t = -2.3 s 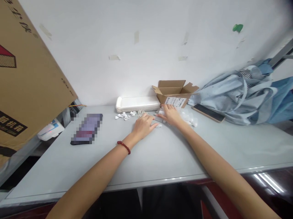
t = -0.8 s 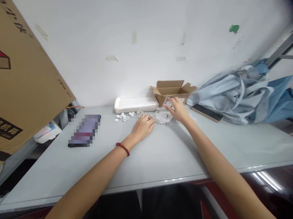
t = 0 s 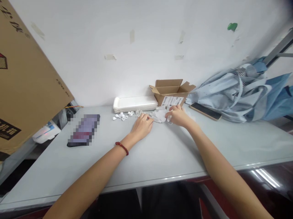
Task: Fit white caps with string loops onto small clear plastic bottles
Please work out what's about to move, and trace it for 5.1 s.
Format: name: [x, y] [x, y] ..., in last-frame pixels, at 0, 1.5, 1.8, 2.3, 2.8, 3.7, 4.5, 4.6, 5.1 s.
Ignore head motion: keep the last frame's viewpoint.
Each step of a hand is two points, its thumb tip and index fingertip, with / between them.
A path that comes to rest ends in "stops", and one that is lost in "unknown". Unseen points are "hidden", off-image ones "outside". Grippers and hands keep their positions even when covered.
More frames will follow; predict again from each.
bunch of small clear bottles with white caps and strings: hidden hidden hidden [175, 106] [172, 105] [142, 119] [146, 118] [145, 121] [145, 123]
left hand: [152, 123]/[154, 122] [151, 123]/[154, 123] [151, 123]/[154, 123] [151, 123]/[154, 123] [151, 123]/[153, 122] [137, 114]/[139, 114] [136, 116]/[135, 120] [134, 115]/[133, 120] [142, 118]/[143, 120]
right hand: [172, 118]/[166, 118] [171, 109]/[167, 110] [173, 107]/[167, 107] [180, 100]/[174, 99] [179, 105]/[177, 102] [141, 127]/[140, 126] [145, 125]/[147, 129] [144, 127]/[147, 131] [142, 129]/[146, 133]

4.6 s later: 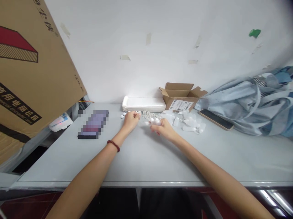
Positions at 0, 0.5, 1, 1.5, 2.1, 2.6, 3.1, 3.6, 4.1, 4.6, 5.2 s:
bunch of small clear bottles with white caps and strings: [153, 122] [153, 124] [151, 126] [153, 124] [151, 124] [151, 126] [152, 125] [159, 117] [158, 118] stops
left hand: [142, 115]/[140, 119] [151, 118]/[151, 121] [147, 114]/[144, 119] [153, 119]/[152, 122] [150, 117]/[149, 120] [147, 117]/[146, 121] [150, 119]/[149, 123] [145, 115]/[145, 116] [151, 120]/[151, 118] [151, 121]/[149, 123] [151, 119]/[147, 125]
right hand: [152, 127]/[154, 132] [150, 129]/[153, 134] [148, 131]/[152, 136] [150, 130]/[154, 134] [149, 130]/[153, 135] [148, 131]/[154, 136] [149, 131]/[154, 136] [153, 122]/[155, 124] [152, 124]/[152, 125] [152, 125]/[157, 130] [151, 125]/[157, 129]

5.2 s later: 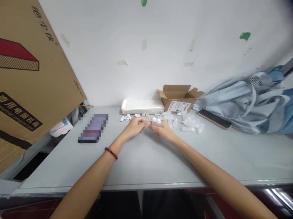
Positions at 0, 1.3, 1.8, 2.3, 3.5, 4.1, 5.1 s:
bunch of small clear bottles with white caps and strings: [156, 122] [155, 123] [167, 116] [184, 110] [194, 107] [168, 117] [151, 131]
left hand: [149, 121]/[146, 127] [150, 124]/[148, 127] [148, 123]/[146, 126] [148, 126]/[147, 129] [178, 132]/[182, 133] [158, 122]/[156, 123] [148, 135]/[143, 141]
right hand: [150, 127]/[155, 131] [149, 129]/[152, 132] [166, 119]/[167, 117] [182, 113]/[183, 110] [187, 112]/[189, 111] [169, 115]/[171, 114] [147, 138]/[148, 132]

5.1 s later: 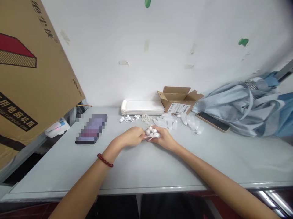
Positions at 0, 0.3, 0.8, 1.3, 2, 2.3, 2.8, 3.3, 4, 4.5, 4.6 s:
bunch of small clear bottles with white caps and strings: [152, 133] [155, 130] [159, 130] [157, 131] [157, 129] [161, 127] [161, 126] [159, 129] [160, 129] [158, 131] [157, 132]
left hand: [148, 137]/[143, 143] [150, 136]/[148, 142] [151, 130]/[150, 134] [151, 127]/[151, 132] [146, 120]/[145, 124] [153, 130]/[155, 129] [153, 129]/[154, 129] [152, 132]/[148, 137] [154, 131]/[151, 135] [153, 133]/[150, 136] [153, 135]/[151, 135]
right hand: [148, 140]/[149, 134] [150, 139]/[150, 130] [157, 136]/[157, 133] [156, 137]/[156, 134] [156, 137]/[159, 134] [157, 136]/[160, 135] [157, 134]/[160, 131] [156, 139]/[157, 134] [157, 139]/[156, 126] [156, 141]/[154, 126] [156, 141]/[153, 126]

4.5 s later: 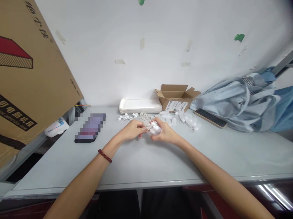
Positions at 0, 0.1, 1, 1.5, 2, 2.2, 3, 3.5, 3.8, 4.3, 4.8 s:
left hand: [149, 130]/[146, 134] [149, 132]/[148, 132] [152, 127]/[151, 124] [155, 129]/[154, 129] [151, 126]/[149, 134] [154, 129]/[152, 128] [155, 126]/[151, 134] [155, 128]/[149, 134] [154, 126]/[149, 135] [154, 127]/[150, 134] [146, 121]/[146, 124]
right hand: [152, 138]/[150, 124] [152, 138]/[150, 124] [154, 130]/[154, 121] [152, 132]/[153, 124] [151, 132]/[152, 125] [152, 131]/[153, 123] [151, 131]/[153, 122] [151, 132]/[152, 123] [150, 132]/[151, 123] [151, 131]/[152, 122] [154, 129]/[154, 121]

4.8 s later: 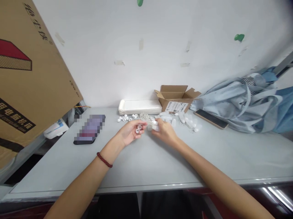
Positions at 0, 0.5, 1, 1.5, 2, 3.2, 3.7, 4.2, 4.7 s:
bunch of small clear bottles with white caps and strings: [155, 125] [152, 129] [152, 130] [152, 130] [150, 132] [155, 128] [153, 130] stops
left hand: [146, 123]/[146, 125] [153, 128]/[151, 132] [150, 130]/[151, 129] [151, 128]/[149, 130] [150, 127]/[144, 135] [155, 131]/[152, 133] [150, 127]/[145, 131] [150, 129]/[146, 133] [150, 129]/[144, 136]
right hand: [155, 131]/[155, 122] [153, 133]/[152, 125] [152, 135]/[150, 127] [152, 135]/[151, 128] [152, 136]/[150, 129] [151, 135]/[154, 130] [151, 136]/[153, 130] [152, 137]/[152, 131] [152, 138]/[150, 129]

